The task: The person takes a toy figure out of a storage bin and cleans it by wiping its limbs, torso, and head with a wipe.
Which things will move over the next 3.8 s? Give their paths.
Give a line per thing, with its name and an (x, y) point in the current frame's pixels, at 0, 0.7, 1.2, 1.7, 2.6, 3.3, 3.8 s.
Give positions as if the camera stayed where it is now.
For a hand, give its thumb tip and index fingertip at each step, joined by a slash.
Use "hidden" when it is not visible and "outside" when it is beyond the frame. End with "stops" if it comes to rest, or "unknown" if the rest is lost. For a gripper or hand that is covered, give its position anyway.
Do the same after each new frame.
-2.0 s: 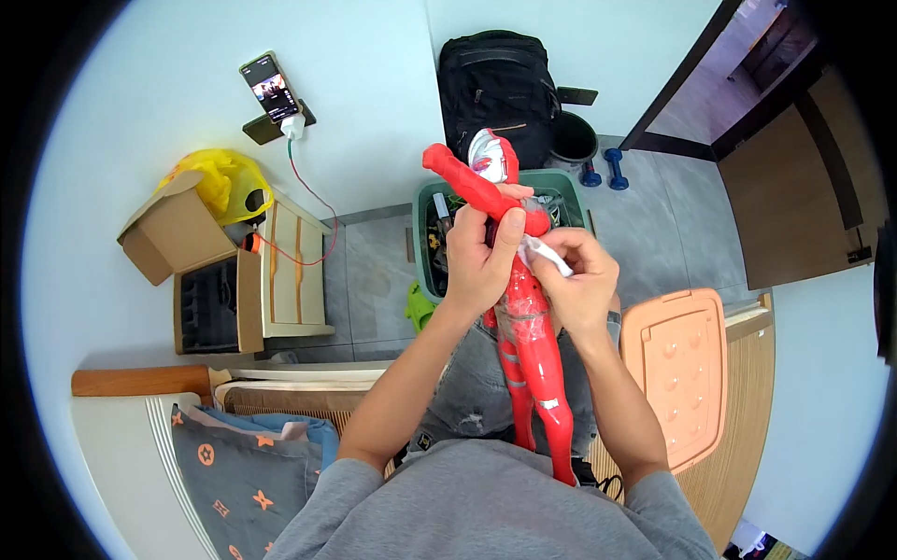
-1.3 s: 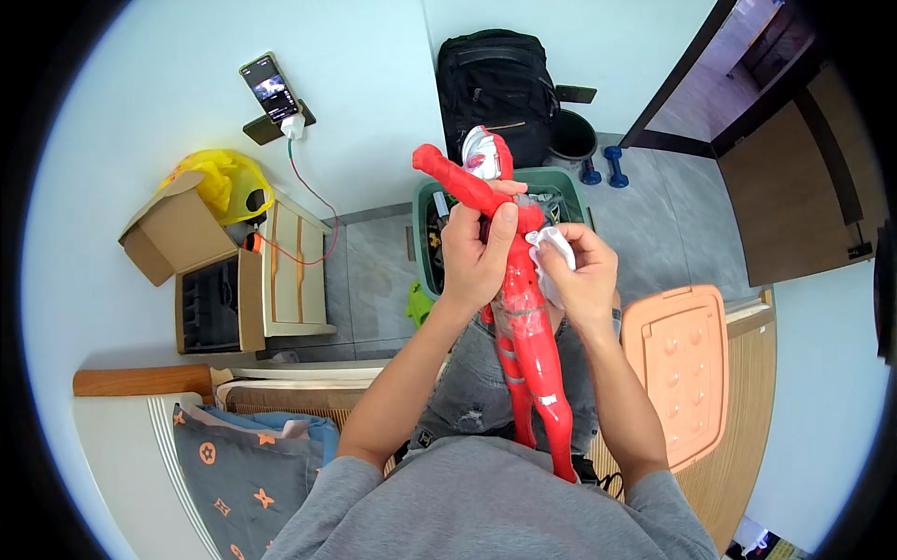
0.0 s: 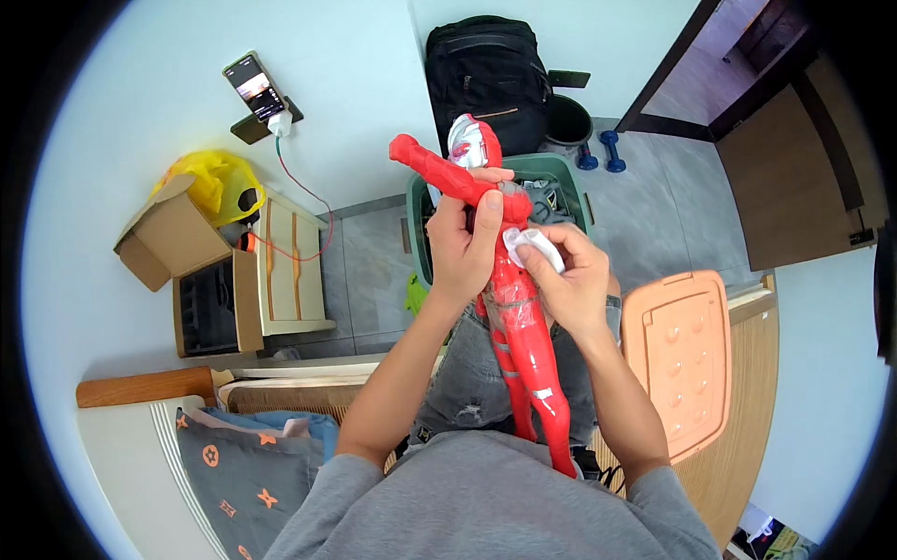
white wipe: (534, 248) (550, 242) (514, 257) (545, 252) (576, 252) (562, 253) (542, 251)
left hand: (491, 193)/(498, 176) (485, 194)/(494, 178) (471, 193)/(482, 181) (497, 208)/(475, 179) (526, 276)/(478, 189) (511, 273)/(476, 195) (511, 259)/(507, 213)
right hand: (522, 251)/(527, 237) (537, 232)/(541, 224) (514, 256)/(517, 240) (543, 236)/(536, 225) (557, 249)/(557, 238) (542, 250)/(545, 240) (536, 252)/(543, 240)

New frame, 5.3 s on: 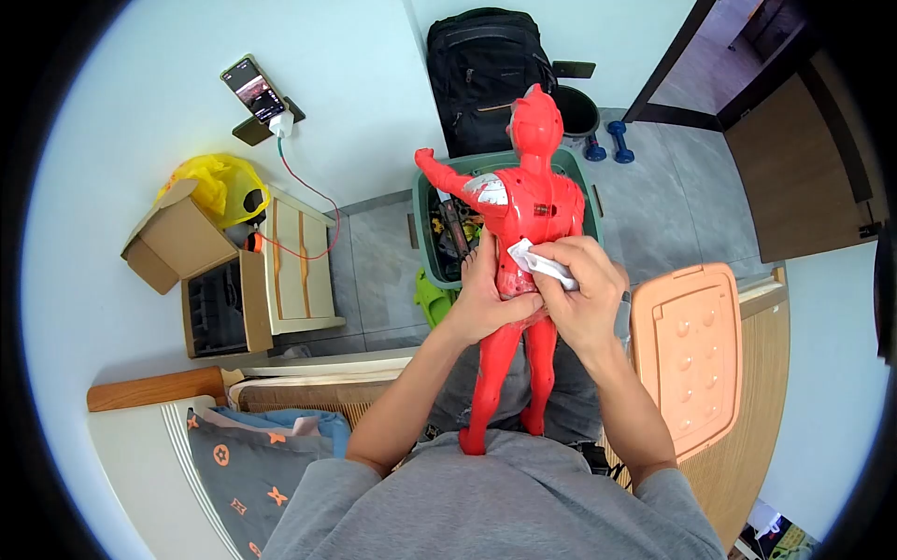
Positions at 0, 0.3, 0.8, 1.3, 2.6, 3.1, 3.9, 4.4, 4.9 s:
white wipe: (541, 262) (548, 256) (584, 248) (554, 260) (634, 239) (565, 252) (580, 208) (576, 201) (575, 196)
left hand: (536, 298)/(503, 209) (541, 298)/(512, 218) (532, 297)/(509, 215) (531, 294)/(505, 217) (531, 297)/(510, 219) (532, 296)/(507, 216) (545, 294)/(516, 211) (545, 293)/(519, 215) (548, 293)/(522, 216)
right hand: (540, 272)/(541, 250) (546, 261)/(549, 243) (577, 240)/(582, 229) (550, 276)/(550, 255) (659, 215)/(648, 196) (550, 261)/(560, 238) (560, 204)/(568, 178) (554, 197)/(565, 178) (552, 194)/(563, 176)

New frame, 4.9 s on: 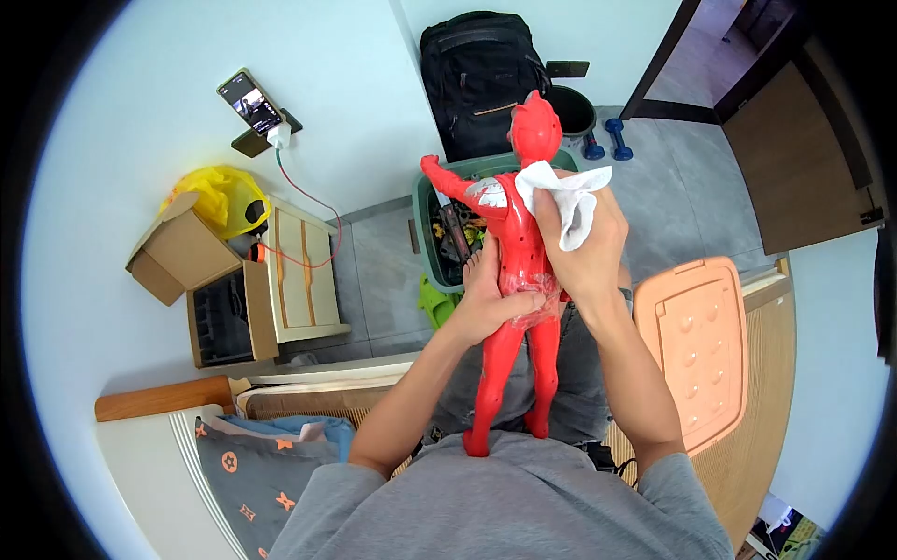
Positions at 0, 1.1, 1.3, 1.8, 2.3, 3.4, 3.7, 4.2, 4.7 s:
white wipe: (565, 196) (586, 249) (558, 264) (557, 264) (565, 275) (566, 263) (565, 266) (567, 268) (588, 253)
left hand: (543, 294)/(516, 218) (533, 298)/(505, 220) (536, 297)/(509, 217) (536, 296)/(507, 217) (536, 294)/(510, 220) (526, 297)/(501, 218) (528, 293)/(506, 224) (525, 295)/(500, 221) (511, 291)/(500, 225)
right hand: (542, 195)/(552, 176) (556, 239)/(565, 224) (539, 264)/(548, 243) (540, 263)/(544, 246) (542, 269)/(547, 256) (541, 255)/(554, 248) (540, 257)/(554, 249) (539, 259)/(551, 250) (555, 249)/(566, 233)

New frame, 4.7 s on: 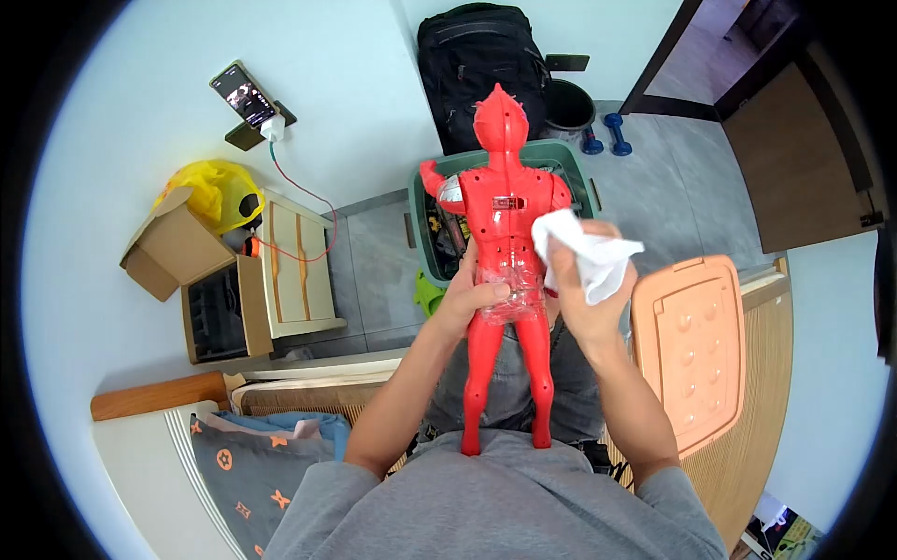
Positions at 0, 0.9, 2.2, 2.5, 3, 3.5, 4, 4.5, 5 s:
white wipe: (587, 251) (558, 175) (589, 200) (592, 221) (591, 212) (596, 213) (594, 212) (591, 220) (591, 228)
left hand: (507, 288)/(497, 220) (518, 291)/(507, 223) (516, 291)/(515, 220) (517, 291)/(514, 220) (517, 292)/(516, 221) (515, 293)/(513, 220) stops
right hand: (554, 245)/(565, 230) (539, 178)/(545, 164) (570, 194)/(579, 183) (567, 214)/(576, 201) (569, 204)/(577, 192) (572, 206)/(578, 193) (569, 205)/(577, 196) (563, 210)/(571, 201) (565, 221)/(572, 210)

